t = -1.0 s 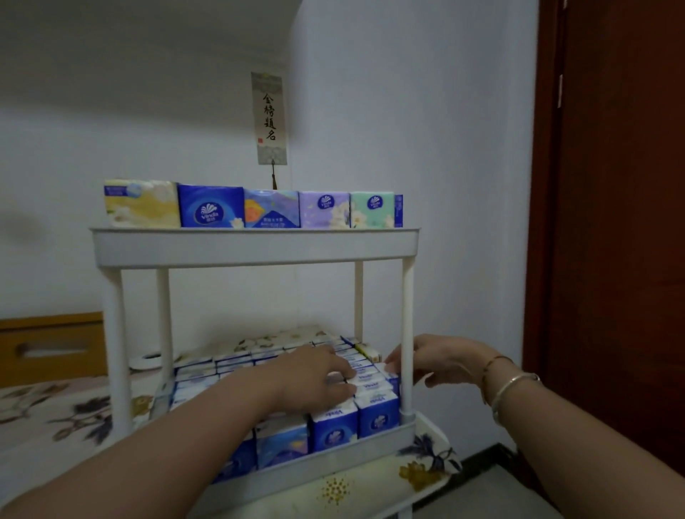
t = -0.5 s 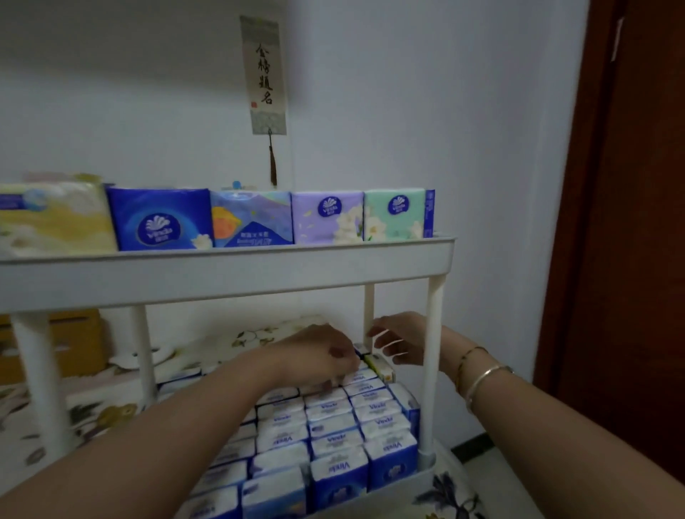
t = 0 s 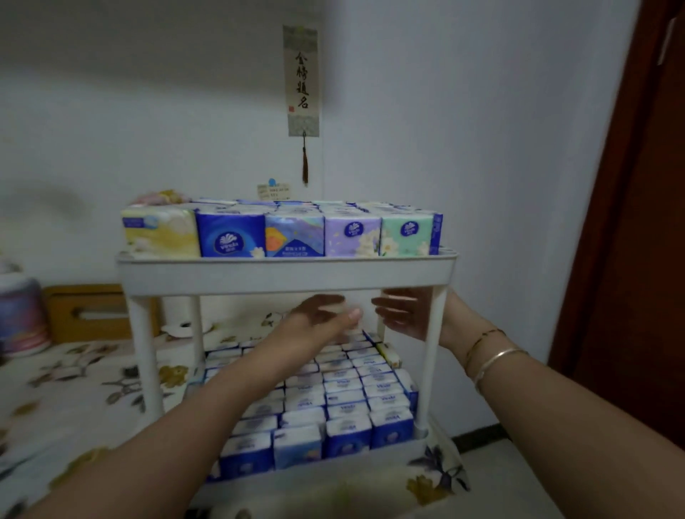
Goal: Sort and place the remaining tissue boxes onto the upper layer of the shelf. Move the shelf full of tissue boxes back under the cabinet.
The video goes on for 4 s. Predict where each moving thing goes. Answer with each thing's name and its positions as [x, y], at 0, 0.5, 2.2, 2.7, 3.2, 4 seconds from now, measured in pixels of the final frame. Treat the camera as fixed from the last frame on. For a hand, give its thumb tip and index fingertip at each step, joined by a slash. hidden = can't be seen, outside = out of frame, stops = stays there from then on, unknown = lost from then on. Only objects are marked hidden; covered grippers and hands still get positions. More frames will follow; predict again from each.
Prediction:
white tiered shelf filled with tissue packs: [287, 326] [268, 348] hidden hidden hidden outside
left hand: [362, 307]/[354, 300] [195, 222]/[248, 243] unknown
right hand: [404, 279]/[383, 295] [395, 240]/[357, 249] unknown

